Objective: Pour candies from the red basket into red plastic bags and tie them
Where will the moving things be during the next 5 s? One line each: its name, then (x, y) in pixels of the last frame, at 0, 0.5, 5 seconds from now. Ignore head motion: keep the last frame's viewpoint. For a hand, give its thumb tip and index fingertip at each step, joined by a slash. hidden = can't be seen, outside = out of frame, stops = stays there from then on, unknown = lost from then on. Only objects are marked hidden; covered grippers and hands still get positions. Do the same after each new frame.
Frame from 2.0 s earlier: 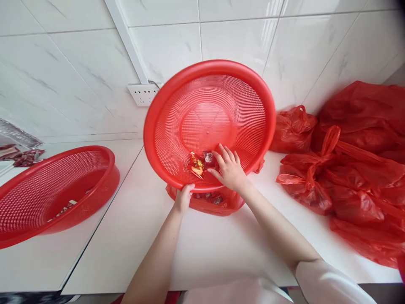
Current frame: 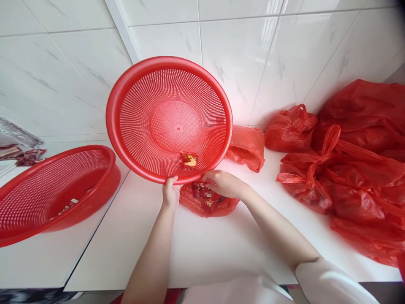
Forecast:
red plastic basket: (170, 120) (211, 126) hidden
gold and red candy packet: (189, 160) (205, 178) (212, 181)
left hand: (178, 175)/(178, 169) (198, 181)/(199, 172) (178, 182)/(177, 182)
right hand: (208, 184)/(204, 185) (201, 198)/(196, 166) (234, 206)/(231, 207)

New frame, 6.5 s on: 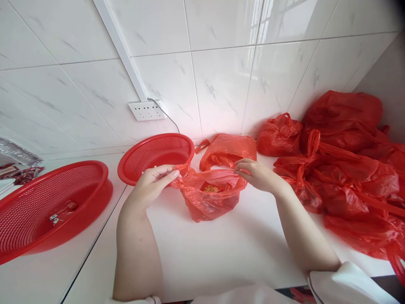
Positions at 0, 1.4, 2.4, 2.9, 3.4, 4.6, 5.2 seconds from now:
red plastic bag: (211, 194) (200, 183) (202, 201) (198, 200) (203, 198) (222, 195) (223, 194)
left hand: (181, 171)/(182, 175) (172, 158)/(169, 142) (206, 168)/(211, 180) (192, 161)/(206, 158) (198, 193)/(213, 194) (216, 183)/(223, 181) (210, 185)/(197, 195)
right hand: (239, 172)/(235, 176) (236, 168)/(230, 159) (215, 172)/(207, 167) (227, 170)/(230, 171) (210, 166)/(202, 167) (241, 173)/(249, 182) (241, 195)/(234, 177)

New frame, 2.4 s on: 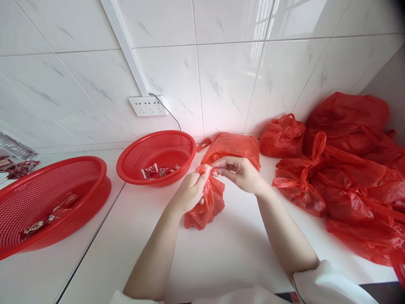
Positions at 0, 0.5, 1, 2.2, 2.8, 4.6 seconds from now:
red plastic bag: (205, 203) (201, 202) (206, 200) (224, 197) (226, 196) hidden
left hand: (210, 169)/(215, 181) (195, 161)/(209, 158) (200, 194)/(216, 196) (219, 184)/(225, 182) (213, 186)/(200, 196) (205, 194)/(207, 185)
right hand: (219, 173)/(211, 167) (233, 172)/(237, 173) (214, 166)/(206, 167) (245, 174)/(253, 184) (243, 197)/(237, 178) (229, 162)/(228, 165)

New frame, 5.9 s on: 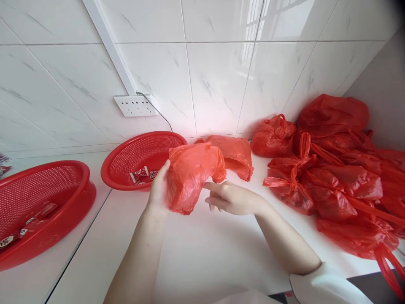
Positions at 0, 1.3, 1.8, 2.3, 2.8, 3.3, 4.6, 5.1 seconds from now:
red plastic basket: (142, 160) (142, 160) (142, 160) (142, 160) (142, 160) (142, 160) (173, 139) (207, 147)
red plastic bag: (192, 173) (204, 199) (200, 211) (196, 207) (204, 212) hidden (207, 209) (207, 209)
red candy packet with white ends: (139, 175) (139, 175) (139, 175) (139, 175) (139, 175) (139, 175) (139, 175) (201, 175)
left hand: (172, 159)/(186, 157) (197, 202)/(198, 206) unknown
right hand: (210, 201)/(203, 202) (224, 202)/(224, 209) (232, 200)/(233, 200) (212, 221)/(212, 222) (229, 212)/(215, 202) unknown

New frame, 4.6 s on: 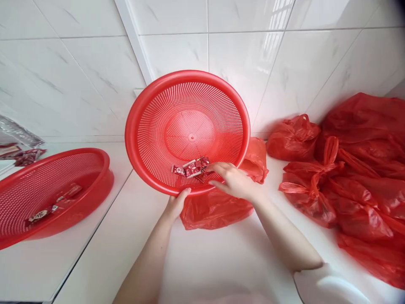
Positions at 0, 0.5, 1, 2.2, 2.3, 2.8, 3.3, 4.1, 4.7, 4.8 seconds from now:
red plastic basket: (187, 133) (222, 144) (175, 133) (189, 135) (185, 135) (190, 136) (193, 137) (185, 136) (205, 140) (199, 140)
red candy packet with white ends: (192, 168) (212, 171) (222, 169) (221, 206) stops
small red candy packet: hidden hidden hidden (217, 173) (221, 178) (233, 194) (233, 194) (233, 194) hidden hidden
dark red candy packet: hidden hidden hidden hidden (213, 170) (213, 170) (222, 181) (227, 201) stops
small red candy packet: hidden hidden hidden (194, 175) (194, 175) (194, 175) (194, 175) (194, 175) (204, 182) (206, 182)
left hand: (188, 186)/(187, 178) (201, 193)/(202, 182) (182, 183)/(179, 170) (188, 185)/(186, 177) (187, 184)/(184, 174) (191, 185)/(189, 175) (190, 186)/(189, 177) (187, 184)/(185, 174) (194, 189)/(196, 178) (192, 187)/(192, 176)
right hand: (211, 181)/(205, 171) (208, 173)/(205, 166) (221, 168)/(219, 166) (215, 178)/(223, 180) (222, 183)/(228, 185) (230, 169)/(232, 173) (220, 184)/(217, 185) (231, 178)/(236, 183) (203, 200)/(196, 188) (207, 194)/(198, 190)

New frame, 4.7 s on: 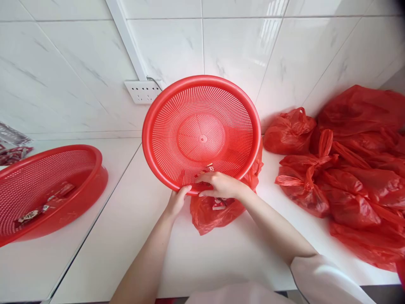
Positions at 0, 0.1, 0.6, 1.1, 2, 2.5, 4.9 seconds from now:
red plastic basket: (201, 135) (195, 135) (173, 130) (171, 129) (200, 135) (188, 132) (216, 96)
small red candy packet: (200, 177) (202, 178) (224, 173) hidden hidden hidden hidden
red and gold candy packet: (209, 168) (209, 168) (209, 168) (209, 168) (206, 178) (210, 180) hidden
left hand: (191, 185)/(192, 173) (189, 183)/(189, 172) (180, 179)/(180, 169) (181, 179)/(180, 168) (192, 183)/(194, 173) (188, 181)/(192, 173) unknown
right hand: (200, 195)/(193, 184) (203, 189)/(195, 186) (218, 182)/(216, 181) (215, 176)/(218, 178) (209, 184)/(205, 182) (210, 183)/(200, 186) (256, 150)/(263, 140)

